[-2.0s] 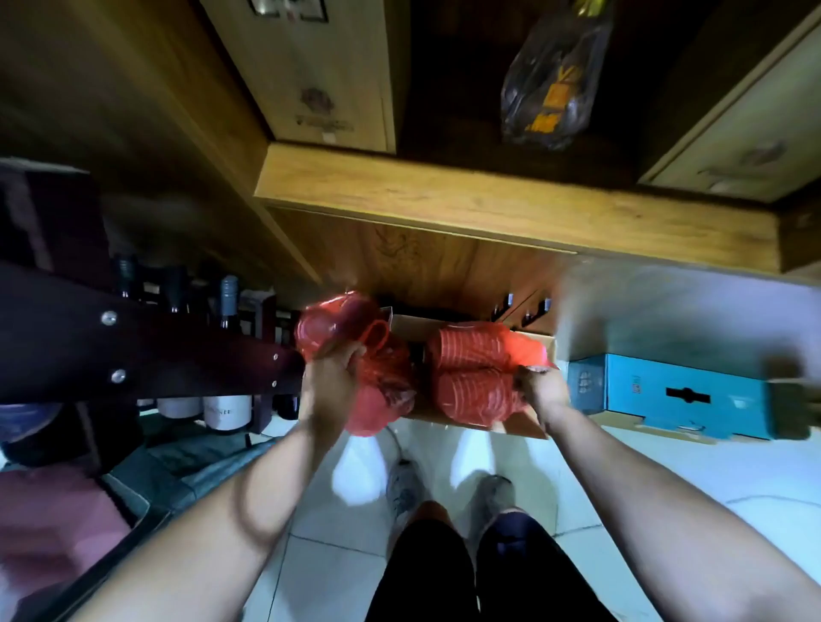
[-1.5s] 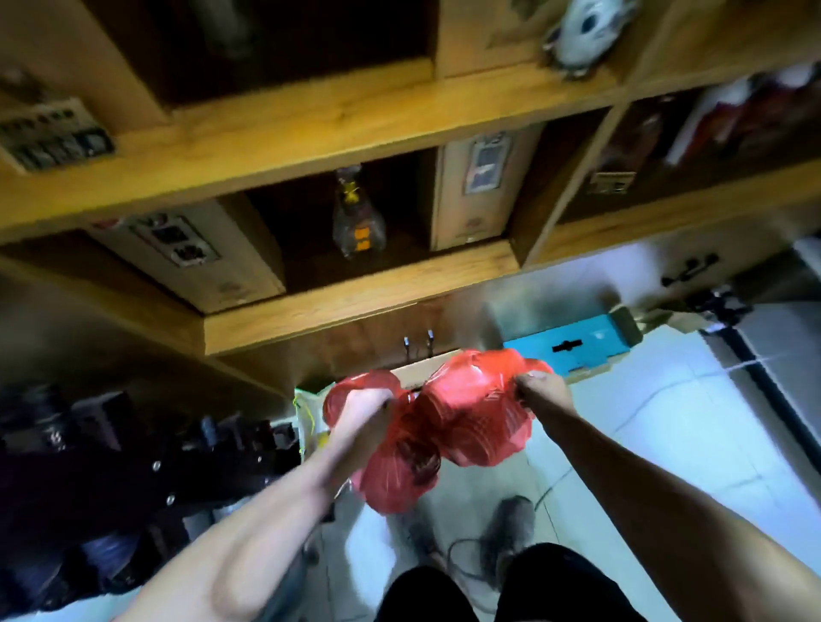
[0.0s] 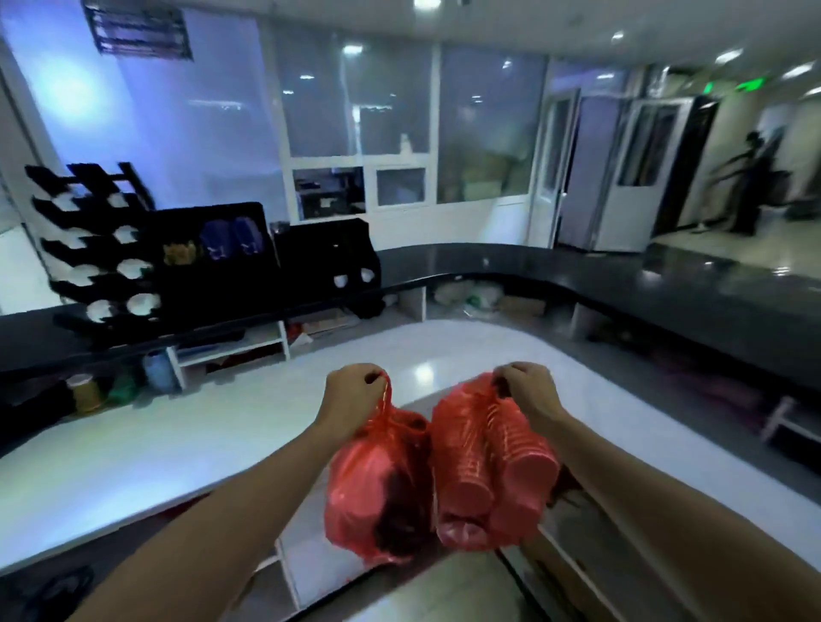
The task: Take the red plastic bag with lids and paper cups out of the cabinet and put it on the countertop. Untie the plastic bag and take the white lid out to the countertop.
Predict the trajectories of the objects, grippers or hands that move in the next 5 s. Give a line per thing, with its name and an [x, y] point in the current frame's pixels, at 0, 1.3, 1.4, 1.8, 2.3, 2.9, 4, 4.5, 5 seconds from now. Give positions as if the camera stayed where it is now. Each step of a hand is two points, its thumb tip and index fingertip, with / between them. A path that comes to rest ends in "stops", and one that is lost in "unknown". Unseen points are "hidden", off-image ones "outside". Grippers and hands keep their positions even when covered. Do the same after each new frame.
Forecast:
red plastic bag of lids: [378, 485] [600, 353] [597, 357] [587, 355] [579, 370] [583, 372] [582, 373] [580, 378] [583, 372]
red plastic bag of paper cups: [491, 464] [677, 367] [674, 367] [645, 360] [651, 333] stops
left hand: [378, 384]/[388, 392] [605, 319]/[609, 324] [603, 325]/[608, 329] [597, 322]/[600, 326] [571, 345]/[574, 347] [585, 345]/[590, 347] [591, 352]/[598, 351] [589, 355]/[590, 357] [579, 335]/[585, 339]
right hand: [499, 378]/[493, 389] [716, 363]/[717, 372] [716, 367]/[717, 376] [691, 362]/[699, 363] [588, 365]/[597, 362] [587, 352]/[587, 350] [591, 354]/[595, 354] [585, 360]/[588, 361] [610, 367]/[614, 382]

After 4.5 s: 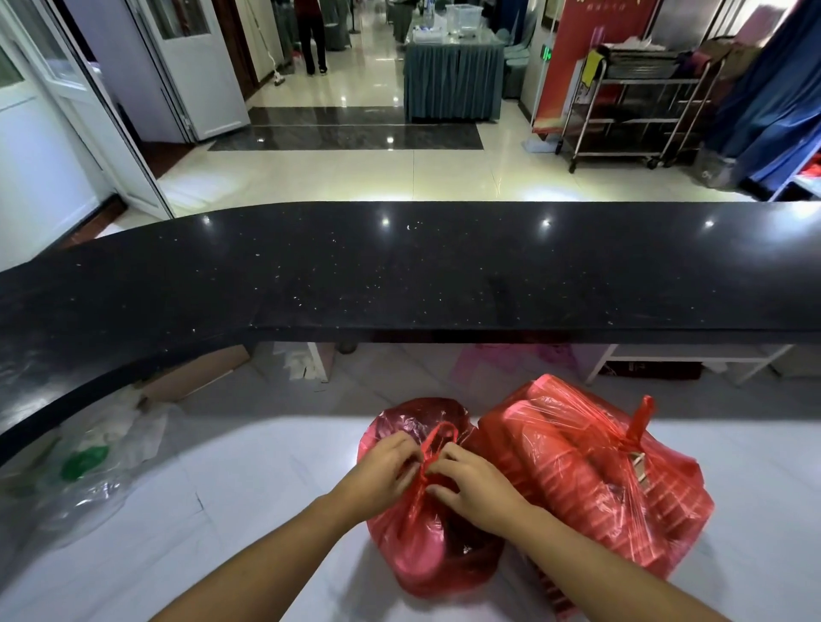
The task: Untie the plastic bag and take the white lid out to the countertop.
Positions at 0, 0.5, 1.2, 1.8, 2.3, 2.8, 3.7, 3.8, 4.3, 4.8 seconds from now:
red plastic bag of lids: [430, 507] [432, 503] [432, 502] [418, 498] [383, 478] [393, 469] stops
red plastic bag of paper cups: [597, 485] [597, 485] [597, 485] [597, 485] [597, 485] [597, 485] [640, 505] [646, 504] [643, 500] [615, 491]
left hand: [418, 463]/[420, 463] [389, 458]/[402, 454] [416, 485]/[404, 454] [319, 465]/[331, 463] [272, 418]/[281, 414] [431, 393]/[438, 382] [624, 445]/[615, 449] [634, 441]/[632, 453] [643, 446]/[650, 442] [589, 409]/[594, 415]
right hand: [426, 489]/[423, 473] [474, 477]/[481, 480] [443, 471]/[429, 439] [480, 446]/[472, 444] [469, 430]/[465, 433] [534, 422]/[529, 414] [636, 457]/[637, 453] [646, 453]/[642, 448] [664, 450]/[657, 447] [677, 486]/[669, 486]

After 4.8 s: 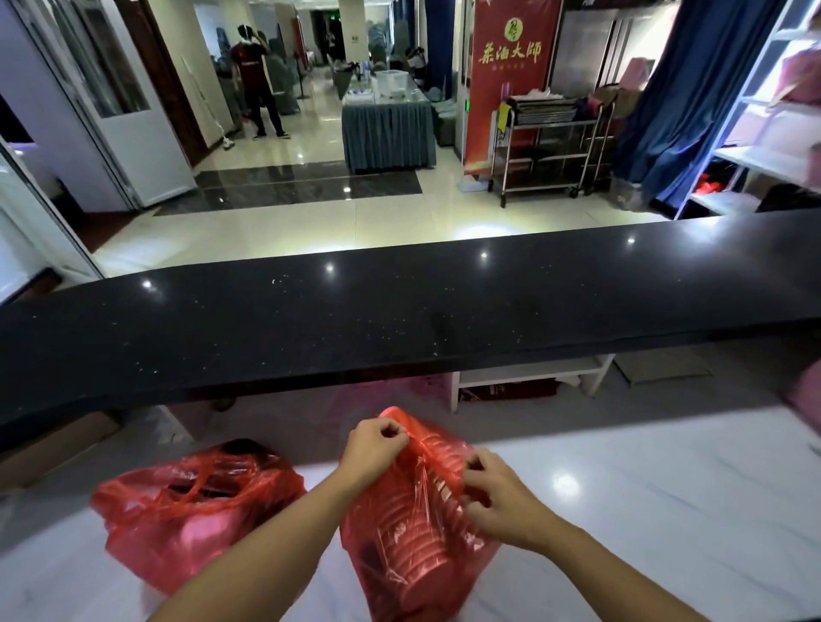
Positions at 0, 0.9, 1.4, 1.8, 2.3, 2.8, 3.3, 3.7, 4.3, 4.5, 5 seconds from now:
red plastic bag of lids: [196, 516] [196, 516] [196, 516] [196, 516] [197, 545] [208, 525] [153, 553] [161, 553] [116, 574] [171, 569] [174, 571]
red plastic bag of paper cups: [417, 519] [437, 507] [446, 505] [448, 466] stops
left hand: [403, 440]/[406, 445] [365, 455]/[362, 464] [408, 454]/[403, 425] [343, 467]/[344, 454] [191, 564]/[179, 567] outside/[198, 583] [100, 553]/[125, 534] [84, 533]/[84, 551] [63, 546]/[86, 521] [150, 550]/[159, 512] [111, 559]/[121, 526]
right hand: [468, 505]/[461, 507] [546, 471]/[547, 478] [503, 456]/[495, 444] [407, 455]/[398, 448] [233, 543]/[234, 482] [236, 579]/[250, 522] [134, 571]/[136, 562] [227, 507]/[212, 509] [150, 496]/[149, 487] [170, 520]/[158, 489] [210, 507]/[234, 493]

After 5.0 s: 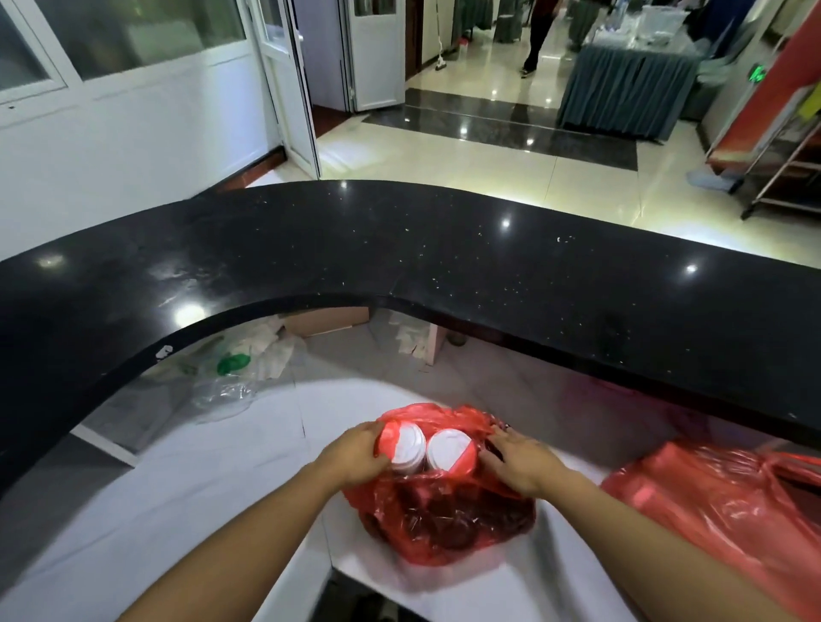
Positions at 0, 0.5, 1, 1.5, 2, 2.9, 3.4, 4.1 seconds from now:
red plastic bag of lids: [439, 490] [430, 487] [427, 491] [430, 498] [417, 501] outside stops
stack of white lids: [404, 446] [404, 446] [404, 446] [403, 451] [390, 465] [171, 610] outside outside
left hand: [390, 449]/[390, 420] [355, 469]/[379, 438] [358, 458]/[368, 441] [402, 484]/[389, 427] [397, 501]/[374, 438] outside/[155, 576] outside outside
right hand: [479, 450]/[485, 441] [432, 436]/[429, 414] [442, 433]/[440, 428] [400, 468]/[419, 430] [389, 484]/[396, 428] [187, 574]/[187, 537] outside outside

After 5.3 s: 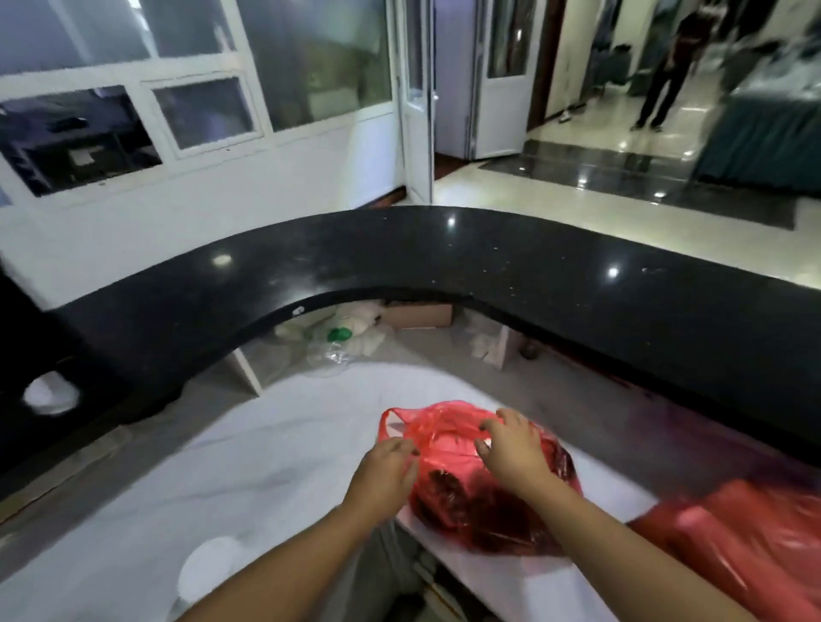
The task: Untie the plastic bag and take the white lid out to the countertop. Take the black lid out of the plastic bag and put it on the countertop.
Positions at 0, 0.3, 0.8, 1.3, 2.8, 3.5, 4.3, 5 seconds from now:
red plastic bag of lids: [477, 481] [477, 481] [476, 484] [478, 483] [394, 531] [394, 531] [487, 486] [482, 487]
stack of white lids: [496, 453] [496, 453] [500, 457] [486, 438] outside outside stops
left hand: [413, 461]/[416, 456] [468, 441]/[473, 436] [501, 473]/[487, 460] [488, 451]/[477, 435] outside outside [459, 506]/[464, 486] [496, 452]/[508, 455]
right hand: [477, 445]/[481, 431] [503, 482]/[519, 452] [523, 491]/[530, 461] [510, 456]/[512, 432] outside outside/[191, 591] [512, 493]/[507, 472] [546, 452]/[550, 457]

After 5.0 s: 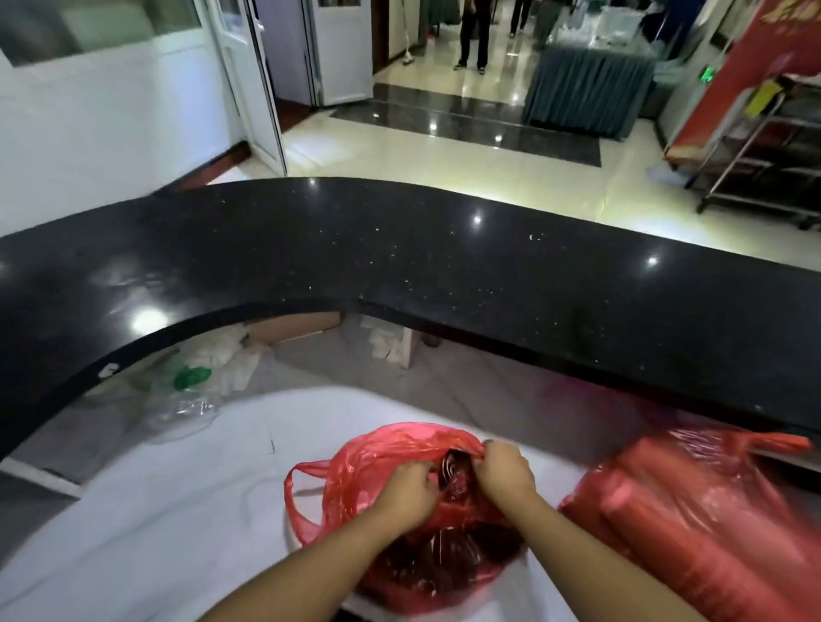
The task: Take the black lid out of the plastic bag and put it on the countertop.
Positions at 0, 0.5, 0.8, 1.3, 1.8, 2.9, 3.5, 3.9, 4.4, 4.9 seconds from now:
red plastic bag of lids: [417, 519] [422, 517] [419, 516] [418, 522] [418, 522] [418, 522] [418, 522] [418, 522] [440, 471] [439, 471]
stack of black lids: [455, 475] [450, 465] [443, 461] [383, 493] outside outside outside hidden hidden hidden
left hand: [426, 480]/[438, 475] [454, 479]/[441, 471] [456, 473]/[436, 468] [381, 493]/[372, 485] outside outside outside outside/[386, 544] [409, 557]/[409, 532] [385, 582]/[394, 538]
right hand: [476, 460]/[480, 462] [488, 456]/[481, 466] [482, 446]/[474, 446] [407, 516]/[389, 463] outside outside outside [435, 621]/[406, 543] [468, 560]/[455, 548] [461, 524]/[448, 516]

